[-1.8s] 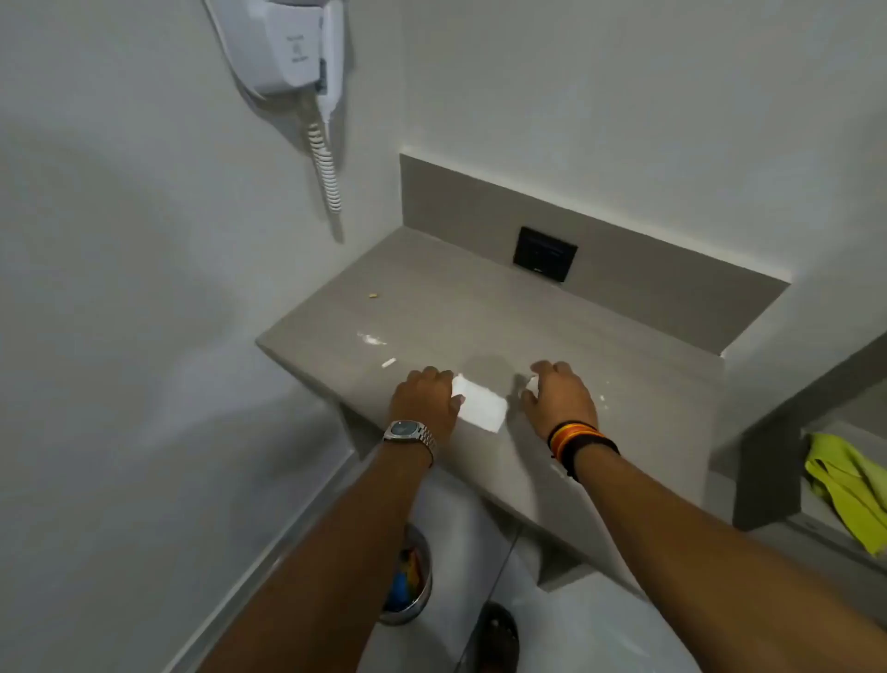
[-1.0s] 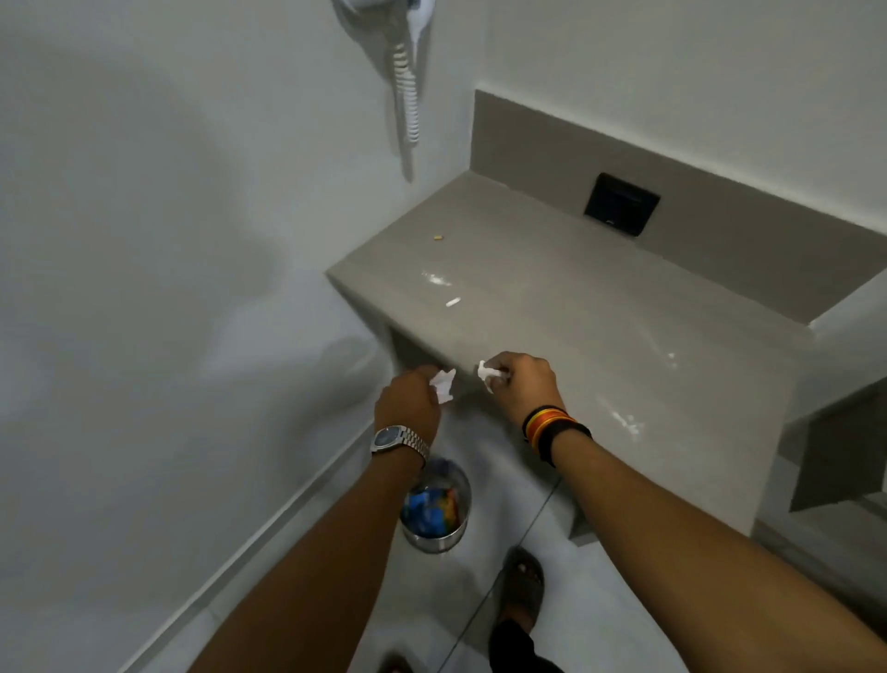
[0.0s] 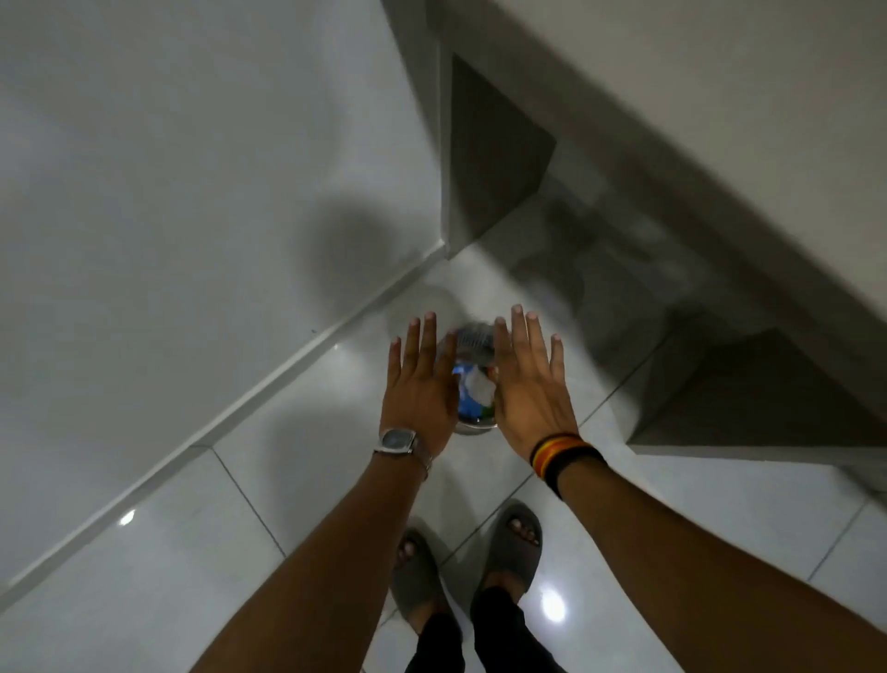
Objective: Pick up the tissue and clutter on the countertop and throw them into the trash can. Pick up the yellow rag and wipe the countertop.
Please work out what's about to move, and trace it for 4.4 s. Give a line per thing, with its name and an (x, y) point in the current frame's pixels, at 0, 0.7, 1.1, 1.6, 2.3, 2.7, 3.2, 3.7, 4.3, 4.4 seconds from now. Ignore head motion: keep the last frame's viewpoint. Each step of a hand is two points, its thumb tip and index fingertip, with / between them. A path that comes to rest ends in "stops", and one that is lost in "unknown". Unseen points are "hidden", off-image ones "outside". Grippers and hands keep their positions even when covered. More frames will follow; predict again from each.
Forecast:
small white stick: (621, 1) (621, 1) (625, 2) (599, 17) outside hidden hidden hidden hidden hidden
left hand: (458, 381)/(450, 329) outside outside outside (400, 21)/(403, 36) (418, 345)/(425, 351) (464, 391)/(461, 367) (508, 200)/(509, 53) unknown
right hand: (496, 389)/(505, 318) outside outside outside outside (508, 332)/(517, 338) (513, 397)/(516, 373) (619, 272)/(693, 91) unknown

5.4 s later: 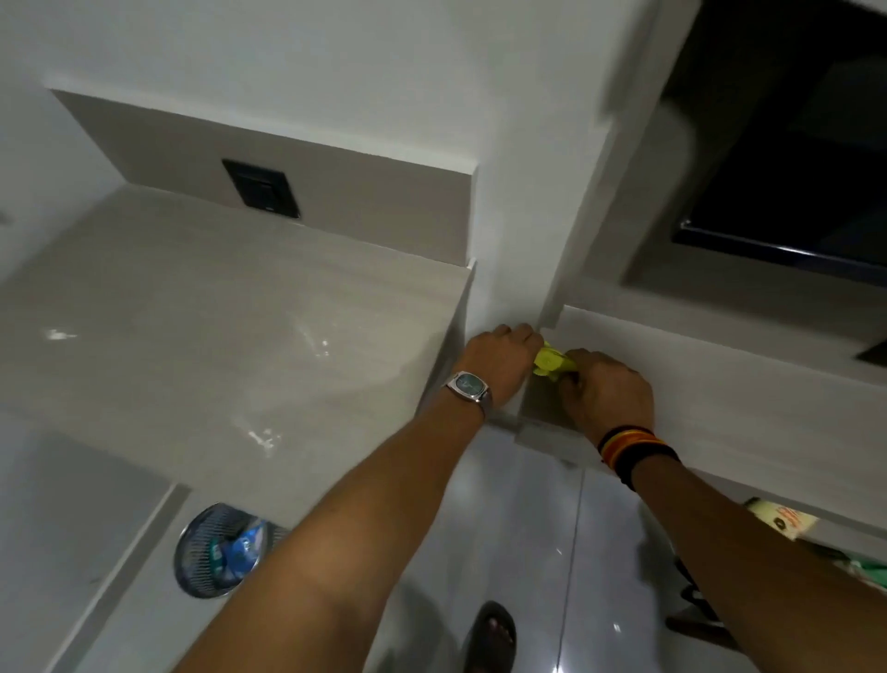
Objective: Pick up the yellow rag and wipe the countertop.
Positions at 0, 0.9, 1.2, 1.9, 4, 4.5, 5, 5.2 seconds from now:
flat white tissue: (270, 540) (270, 540) (270, 540) (270, 540) (217, 494) (173, 488) (105, 505) (89, 535)
yellow rag: (553, 362) (28, 422) (39, 420) (93, 402) (271, 309) (64, 297) outside outside
round metal trash can: (224, 551) (224, 551) (224, 551) (229, 546) (180, 502) (138, 492) (66, 508) (54, 525)
left hand: (511, 372)/(522, 357) (42, 477)/(59, 437) (62, 486)/(72, 456) (216, 570)/(188, 543) (138, 538)/(141, 537) (94, 537)/(96, 542) (17, 553)/(30, 563) outside/(8, 586)
right hand: (567, 376)/(568, 371) (105, 421)/(151, 406) (100, 420)/(138, 370) (107, 373)/(128, 328) (287, 310)/(331, 305) (82, 297)/(109, 279) outside outside

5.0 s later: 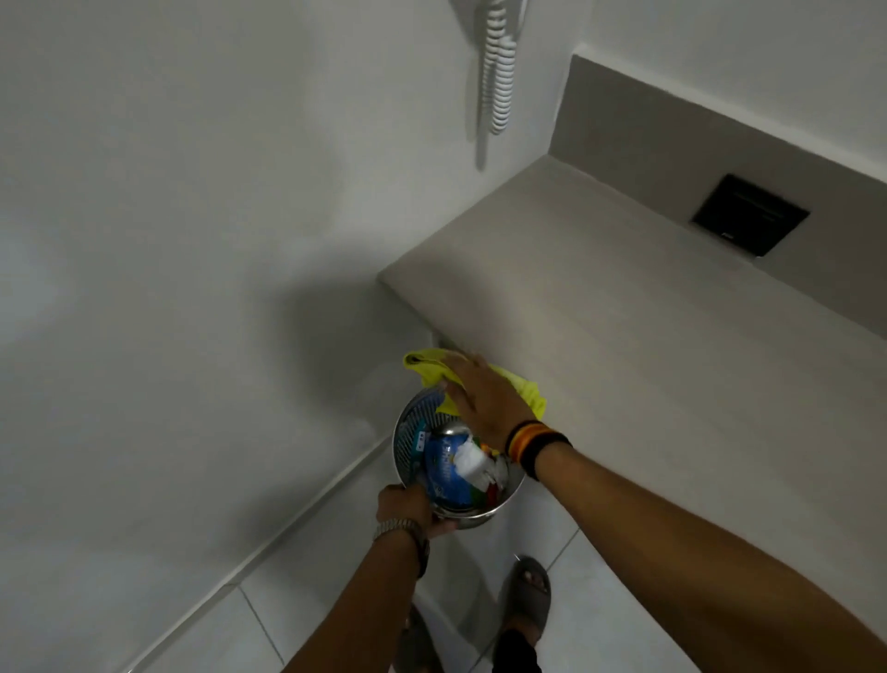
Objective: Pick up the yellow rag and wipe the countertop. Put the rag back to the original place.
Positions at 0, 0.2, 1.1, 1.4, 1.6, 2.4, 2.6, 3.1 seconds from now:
flat white tissue: (474, 462) (459, 491) (477, 547) (481, 560) (479, 568) (494, 612) (494, 612) hidden
yellow rag: (471, 382) (460, 445) (512, 499) (514, 551) (514, 559) (488, 543) (591, 489) outside
round metal trash can: (457, 455) (447, 468) (470, 517) (473, 548) (469, 558) (484, 616) (484, 616) hidden
left hand: (436, 486)/(435, 497) (418, 493)/(411, 506) (463, 563)/(461, 571) (460, 584)/(465, 595) (461, 595)/(462, 601) (438, 498)/(440, 485) (522, 490)/(531, 477) outside
right hand: (447, 381)/(442, 351) (460, 442)/(440, 397) (523, 466)/(514, 469) (523, 514)/(501, 518) (514, 546)/(503, 532) (497, 577)/(489, 552) (644, 515)/(630, 488) outside

